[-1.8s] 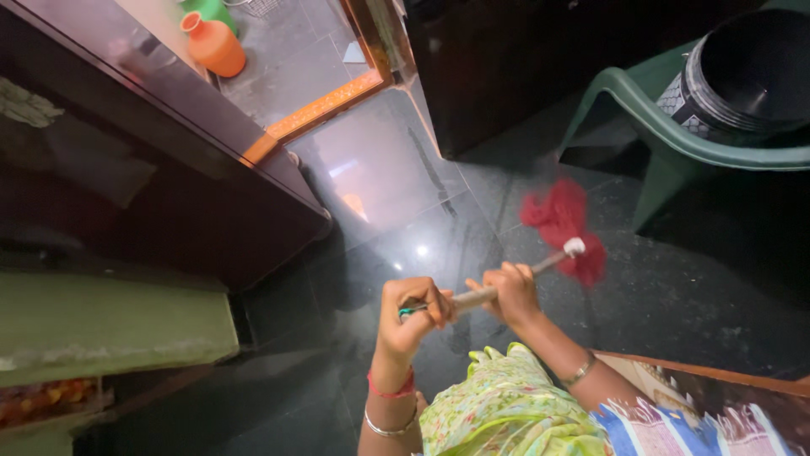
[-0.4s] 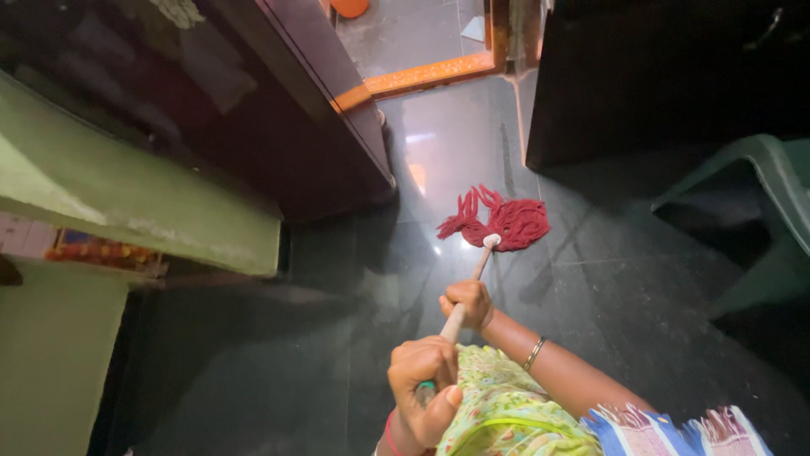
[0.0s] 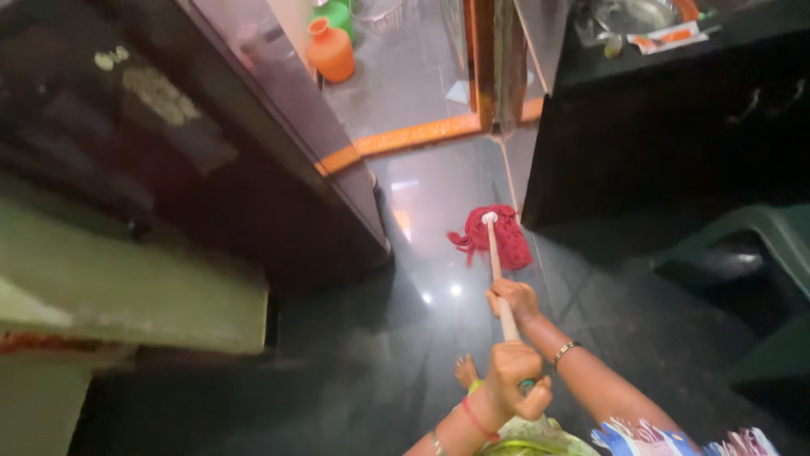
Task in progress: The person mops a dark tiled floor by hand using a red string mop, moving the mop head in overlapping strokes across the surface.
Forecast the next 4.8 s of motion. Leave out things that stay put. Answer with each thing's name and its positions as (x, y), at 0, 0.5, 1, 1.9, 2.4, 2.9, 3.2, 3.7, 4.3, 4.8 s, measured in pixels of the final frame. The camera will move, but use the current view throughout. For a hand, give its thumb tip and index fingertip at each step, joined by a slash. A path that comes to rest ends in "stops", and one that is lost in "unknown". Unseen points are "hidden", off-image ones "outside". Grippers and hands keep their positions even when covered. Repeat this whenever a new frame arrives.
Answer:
red string mop with wooden handle: (494, 251) (451, 201) (442, 172) (415, 196) (379, 233) (429, 292) (497, 348) (367, 366) (216, 396) (358, 393)
left hand: (542, 384)/(526, 383) (493, 305)/(484, 312) (462, 230)/(450, 239) (449, 277)/(437, 283) (395, 297)/(384, 309) (356, 379)/(350, 390) (394, 415)/(387, 417) outside outside outside
right hand: (486, 293)/(495, 295) (450, 272)/(463, 265) (438, 222)/(449, 221) (425, 249)/(435, 248) (384, 291)/(395, 281) (404, 340)/(423, 337) (456, 371)/(475, 371) (364, 386)/(378, 390) (236, 454)/(254, 433) (347, 412)/(352, 405)

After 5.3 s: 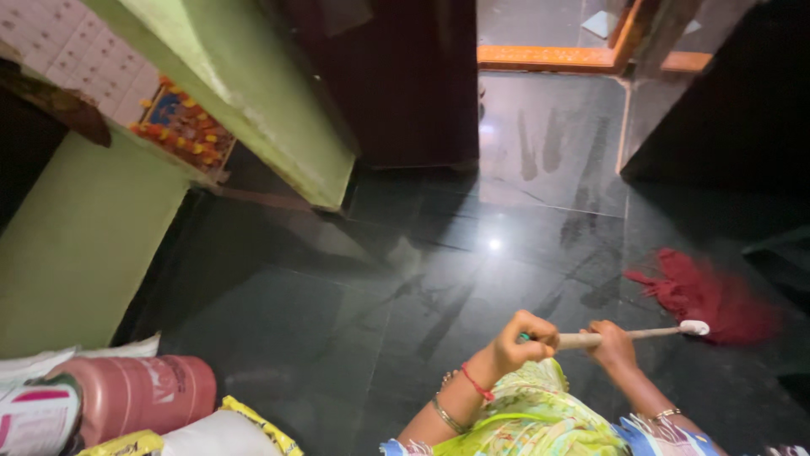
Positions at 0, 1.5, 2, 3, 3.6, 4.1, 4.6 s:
red string mop with wooden handle: (654, 333) (536, 308) (619, 387) (364, 340) (632, 356) (471, 329) (378, 324)
left hand: (544, 352)/(534, 350) (421, 378)/(422, 364) (520, 449)/(511, 447) outside (499, 386)/(499, 397) (280, 449)/(298, 446) outside
right hand: (576, 329)/(587, 335) (488, 333)/(491, 328) (555, 373)/(569, 383) (346, 390)/(344, 381) (551, 357)/(562, 360) (401, 364)/(414, 364) (336, 389)/(342, 380)

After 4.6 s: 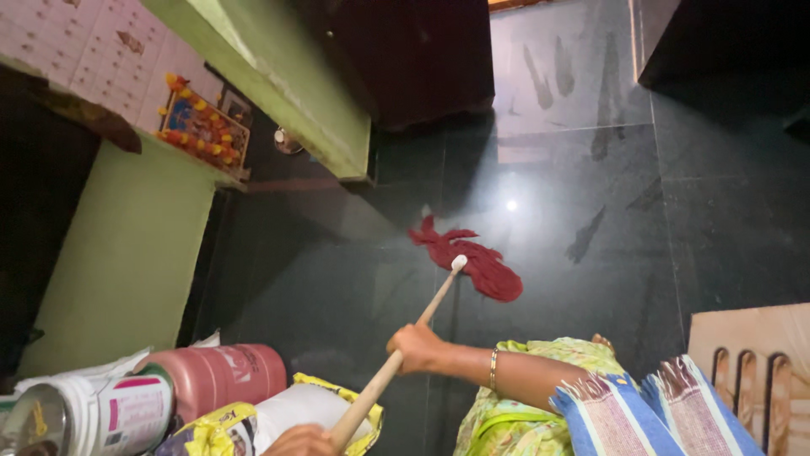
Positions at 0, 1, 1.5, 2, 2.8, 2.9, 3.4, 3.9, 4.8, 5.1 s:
red string mop with wooden handle: (438, 298) (683, 188) (564, 234) (436, 278) (752, 265) (761, 270) (520, 243) (449, 269) (764, 253) (606, 248)
left hand: (330, 452)/(329, 441) (635, 274)/(617, 277) (448, 374)/(445, 369) (337, 445)/(339, 434) (640, 297)/(636, 309) (643, 305)/(628, 316) (409, 419)/(394, 420) (330, 419)/(323, 431) (666, 323)/(649, 320) (503, 374)/(499, 376)
right hand: (399, 371)/(403, 362) (610, 235)/(621, 238) (502, 279)/(512, 285) (407, 358)/(404, 344) (663, 279)/(679, 284) (669, 281)/(684, 286) (465, 291)/(478, 292) (418, 336)/(416, 330) (667, 272)/(686, 275) (536, 277)/(551, 282)

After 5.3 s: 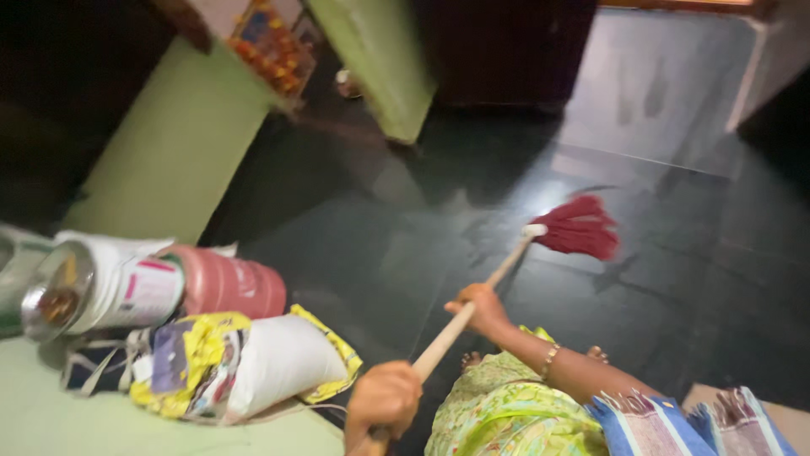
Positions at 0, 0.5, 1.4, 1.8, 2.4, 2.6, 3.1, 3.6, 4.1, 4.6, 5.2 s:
red string mop with wooden handle: (509, 262) (412, 306) (682, 380) (442, 387) (429, 333) (473, 265) (494, 262) (489, 348) (563, 232) (571, 307) (709, 279)
left hand: (368, 450)/(381, 426) outside/(355, 455) outside outside outside (461, 429)/(454, 411) (454, 404)/(448, 401) outside/(375, 442) (563, 359)/(548, 353) (475, 377)/(464, 368) (680, 405)/(655, 402)
right hand: (449, 308)/(464, 306) (402, 344)/(414, 331) (599, 362)/(613, 368) (412, 406)/(424, 399) (421, 358)/(427, 356) (463, 302)/(469, 290) (473, 319)/(474, 305) (433, 339)/(455, 347) (530, 271)/(545, 269) (494, 314)/(511, 320) (623, 291)/(636, 301)

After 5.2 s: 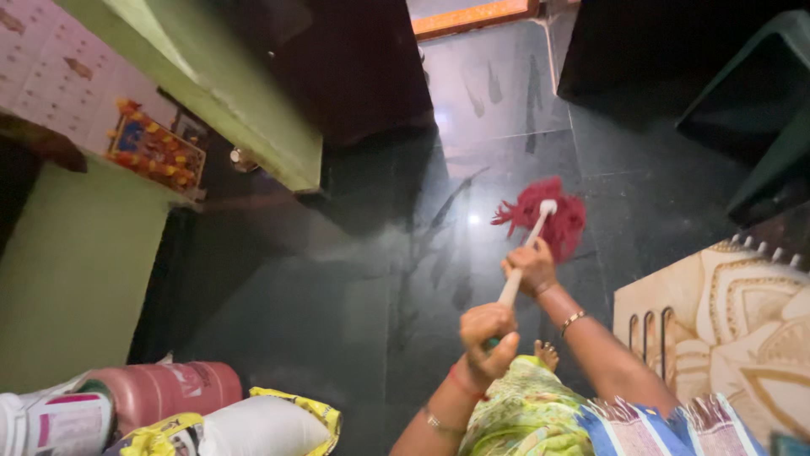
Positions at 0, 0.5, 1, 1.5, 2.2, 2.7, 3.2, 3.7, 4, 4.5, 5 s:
red string mop with wooden handle: (537, 228) (598, 229) (586, 249) (515, 225) (455, 190) (395, 186) (396, 178) (380, 204) (372, 220) (362, 164) (343, 207)
left hand: (514, 336)/(501, 342) (545, 290)/(530, 284) (547, 322)/(521, 329) (499, 337)/(498, 344) (454, 274)/(443, 280) (316, 245)/(315, 259) (366, 233)/(356, 242) (293, 269)/(288, 269) (254, 244)/(244, 255) (371, 231)/(363, 243) (277, 259)/(264, 269)
right hand: (503, 262)/(515, 267) (525, 268)/(543, 269) (511, 268)/(529, 276) (477, 279)/(490, 276) (440, 233)/(453, 237) (375, 246)/(391, 244) (389, 226)/(403, 226) (357, 268)/(372, 263) (352, 275)/(358, 271) (378, 230)/(378, 218) (342, 274)/(357, 268)

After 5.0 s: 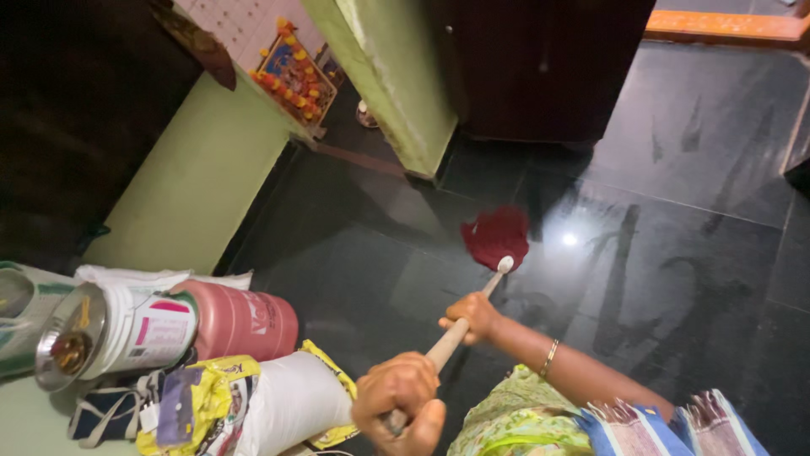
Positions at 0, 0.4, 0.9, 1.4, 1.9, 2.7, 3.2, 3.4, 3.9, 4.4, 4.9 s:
red string mop with wooden handle: (491, 284) (473, 230) (561, 271) (703, 285) outside outside outside outside outside outside outside
left hand: (430, 408)/(411, 418) (454, 338)/(450, 356) (408, 324)/(406, 341) (640, 364)/(622, 378) outside outside outside outside outside outside outside
right hand: (444, 326)/(462, 326) (453, 281)/(461, 276) (483, 301)/(485, 297) (602, 304)/(618, 308) (701, 376)/(738, 397) (763, 237)/(778, 248) outside outside outside outside outside

